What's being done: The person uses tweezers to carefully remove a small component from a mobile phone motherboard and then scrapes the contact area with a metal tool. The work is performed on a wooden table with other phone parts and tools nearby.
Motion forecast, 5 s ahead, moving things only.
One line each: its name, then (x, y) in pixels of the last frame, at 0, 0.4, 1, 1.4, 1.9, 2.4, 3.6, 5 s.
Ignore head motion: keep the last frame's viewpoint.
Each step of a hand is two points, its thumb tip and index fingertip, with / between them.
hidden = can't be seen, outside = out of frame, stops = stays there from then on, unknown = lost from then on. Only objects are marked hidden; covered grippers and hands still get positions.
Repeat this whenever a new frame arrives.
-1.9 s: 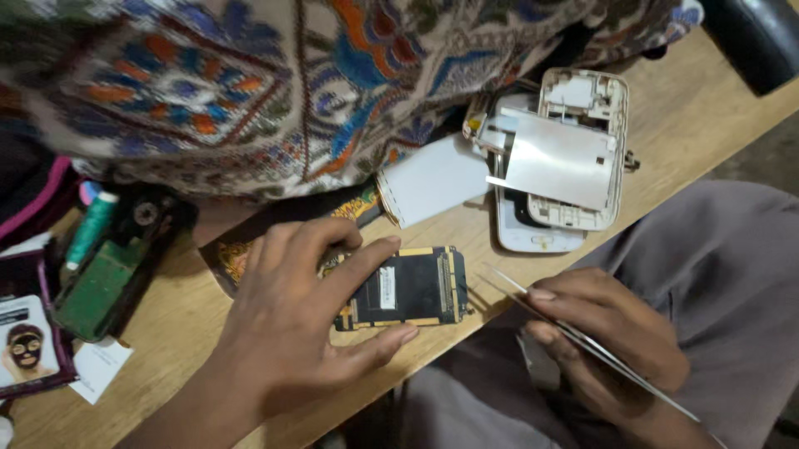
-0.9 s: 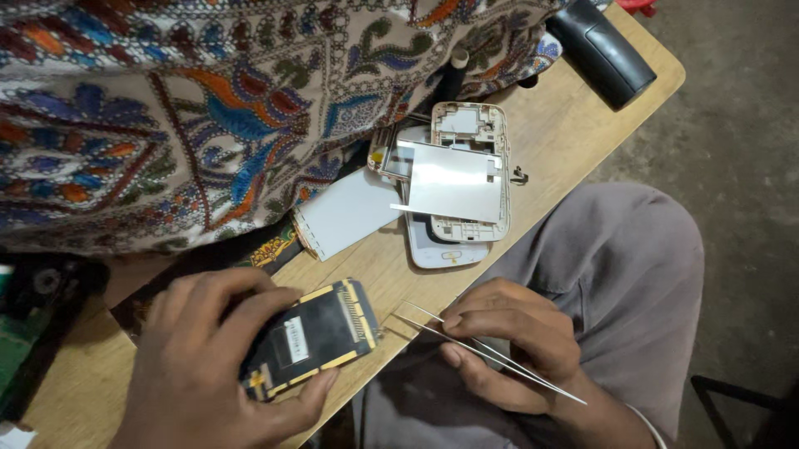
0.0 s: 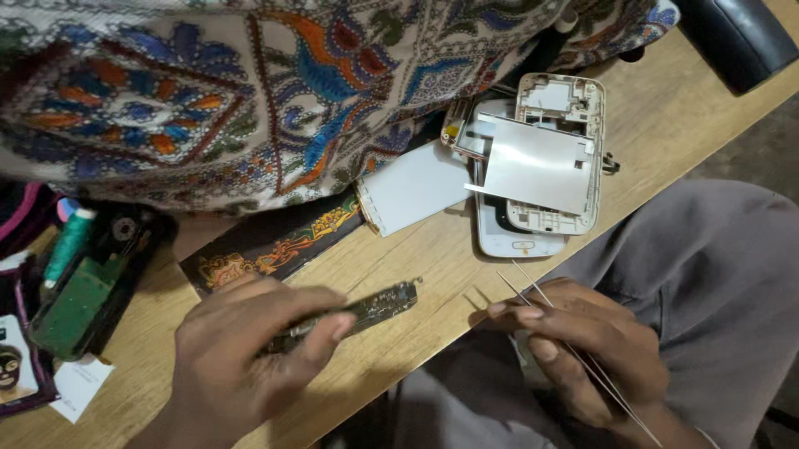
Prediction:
black phone motherboard: (343, 318) (360, 305) (355, 311) (355, 312) (363, 313) (363, 311) (367, 311) (368, 306)
metal tweezers: (584, 358) (566, 357) (568, 367) (564, 365) (565, 366) (563, 363) (565, 360) (499, 383)
left hand: (348, 322)/(333, 296) (386, 375)/(340, 245) (376, 359)/(340, 271) (378, 362)/(341, 276) (381, 360)/(359, 284) (378, 355)/(341, 298) (372, 355)/(337, 300) (366, 364)/(329, 284)
right hand: (541, 332)/(529, 310) (523, 317)/(520, 285) (502, 334)/(506, 305) (495, 331)/(499, 302) (497, 332)/(497, 306) (496, 330)/(498, 303) (498, 327)/(498, 303) (434, 360)/(452, 343)

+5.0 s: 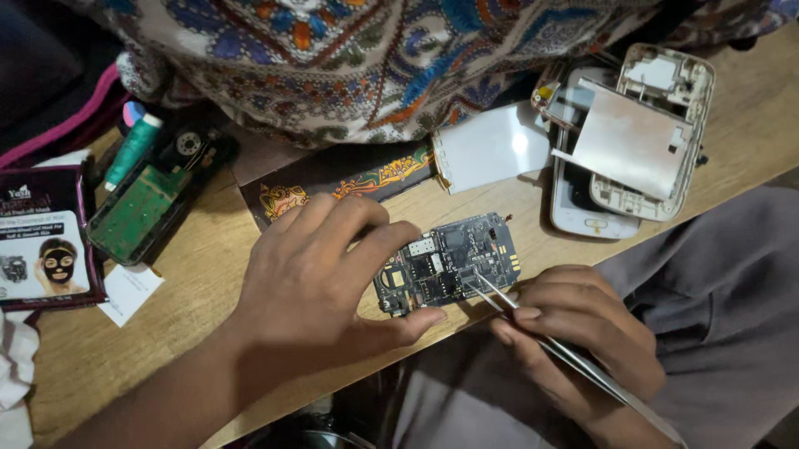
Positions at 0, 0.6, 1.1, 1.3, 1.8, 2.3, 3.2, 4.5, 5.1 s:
black phone motherboard: (444, 264) (451, 245) (447, 253) (443, 256) (438, 242) (424, 232) (417, 240) (460, 250) (462, 251)
metal tweezers: (574, 359) (555, 343) (556, 324) (538, 332) (564, 317) (622, 321) (622, 308) (535, 328) (565, 336)
left hand: (433, 321)/(407, 235) (439, 301)/(411, 217) (428, 309)/(398, 229) (434, 304)/(402, 235) (414, 297)/(394, 223) (399, 289)/(389, 210) (387, 293)/(378, 214) (434, 304)/(423, 229) (437, 301)/(424, 228)
right hand: (501, 329)/(528, 313) (495, 321)/(514, 287) (492, 303)/(519, 292) (486, 304)/(503, 301) (520, 301)/(535, 286) (574, 314)/(593, 289) (583, 293)/(596, 272) (490, 313)/(510, 299) (508, 303)/(527, 290)

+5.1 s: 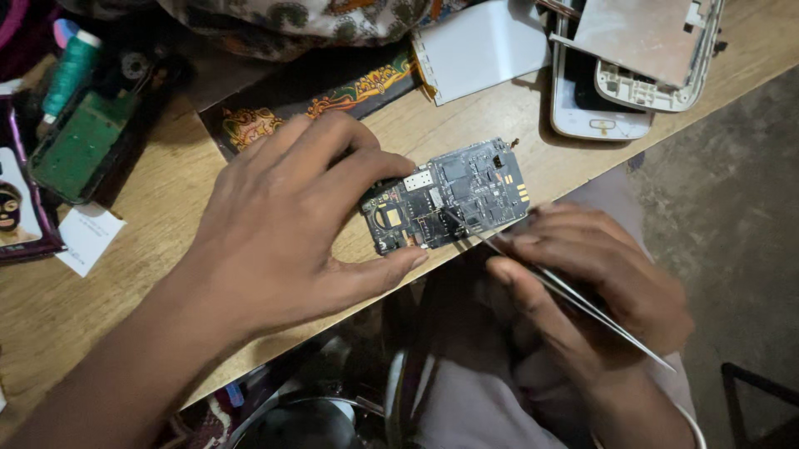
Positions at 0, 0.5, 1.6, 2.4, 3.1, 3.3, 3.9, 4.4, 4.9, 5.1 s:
black phone motherboard: (443, 197) (442, 197) (439, 194) (431, 194) (431, 189) (432, 197) (426, 192) (427, 192) (433, 196) (436, 196)
metal tweezers: (568, 293) (512, 312) (507, 314) (498, 311) (489, 294) (492, 303) (492, 305) (492, 307) stops
left hand: (415, 259)/(397, 171) (411, 261)/(393, 175) (405, 252)/(389, 170) (398, 253)/(378, 168) (398, 248)/(384, 164) (401, 254)/(385, 173) (398, 251)/(383, 166) (392, 251)/(373, 171) (400, 257)/(383, 172) (402, 257)/(385, 172)
right hand: (499, 258)/(523, 241) (476, 295)/(487, 264) (470, 290)/(480, 270) (459, 283)/(468, 260) (457, 283)/(469, 262) (454, 268)/(463, 250) (450, 289)/(463, 264) (454, 288)/(464, 264) (463, 291)/(475, 265) (461, 291)/(473, 266)

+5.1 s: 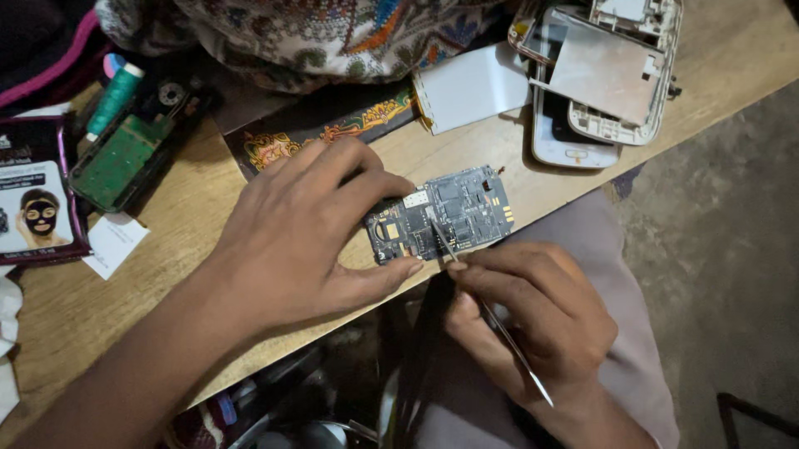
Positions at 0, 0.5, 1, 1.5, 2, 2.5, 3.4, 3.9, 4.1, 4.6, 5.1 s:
metal tweezers: (491, 316) (492, 317) (540, 280) (525, 275) (531, 277) stops
right hand: (460, 299)/(470, 276) (460, 296)/(470, 275) (498, 273)/(502, 252) (485, 262)/(495, 248) stops

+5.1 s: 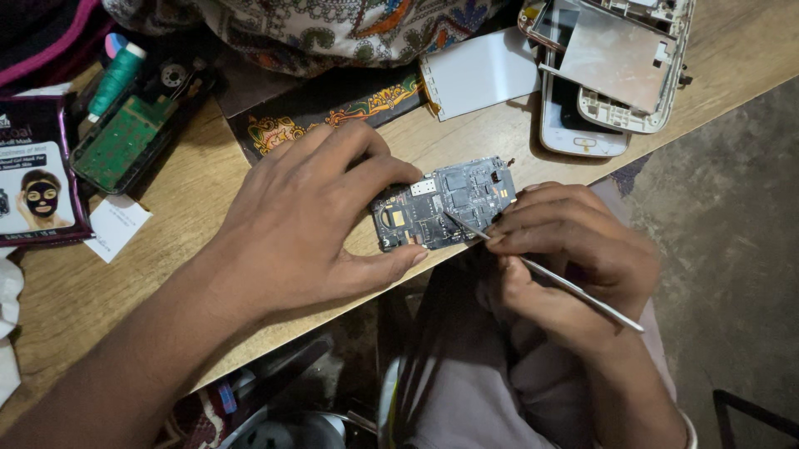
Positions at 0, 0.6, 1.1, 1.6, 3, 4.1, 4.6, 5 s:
metal tweezers: (542, 271) (534, 270) (539, 272) (539, 274) (537, 274) (538, 270) (530, 265) (523, 262)
right hand: (494, 257)/(501, 245) (494, 259)/(501, 240) (493, 259)/(499, 247) (493, 263)/(496, 245) (489, 264)/(488, 247) (487, 261)/(492, 246) (485, 254)/(489, 239) (484, 252)/(486, 232)

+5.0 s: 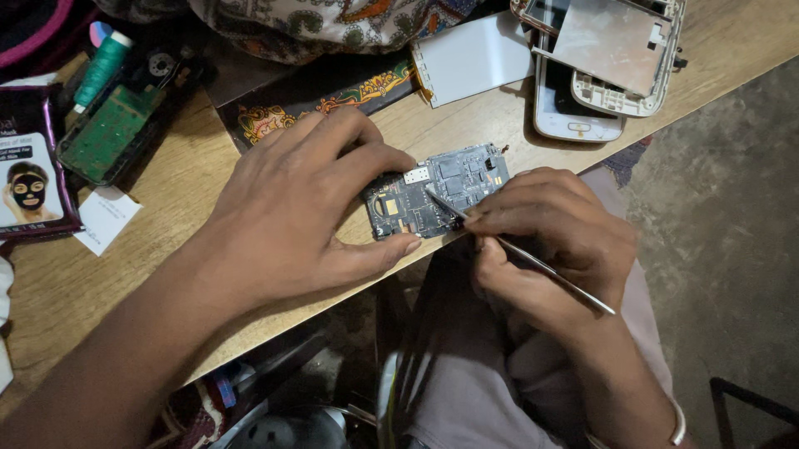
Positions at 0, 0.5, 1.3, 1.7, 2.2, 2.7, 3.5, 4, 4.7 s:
metal tweezers: (519, 252) (526, 254) (529, 255) (532, 257) (534, 257) (533, 259) (535, 257) (541, 262) (543, 256)
right hand: (480, 242)/(482, 222) (482, 244)/(486, 228) (487, 245)/(490, 226) (482, 250)/(489, 234) (487, 249)/(488, 231) (487, 247)/(491, 232) (490, 244)/(496, 231) (487, 251)/(490, 241) (490, 243)/(495, 231)

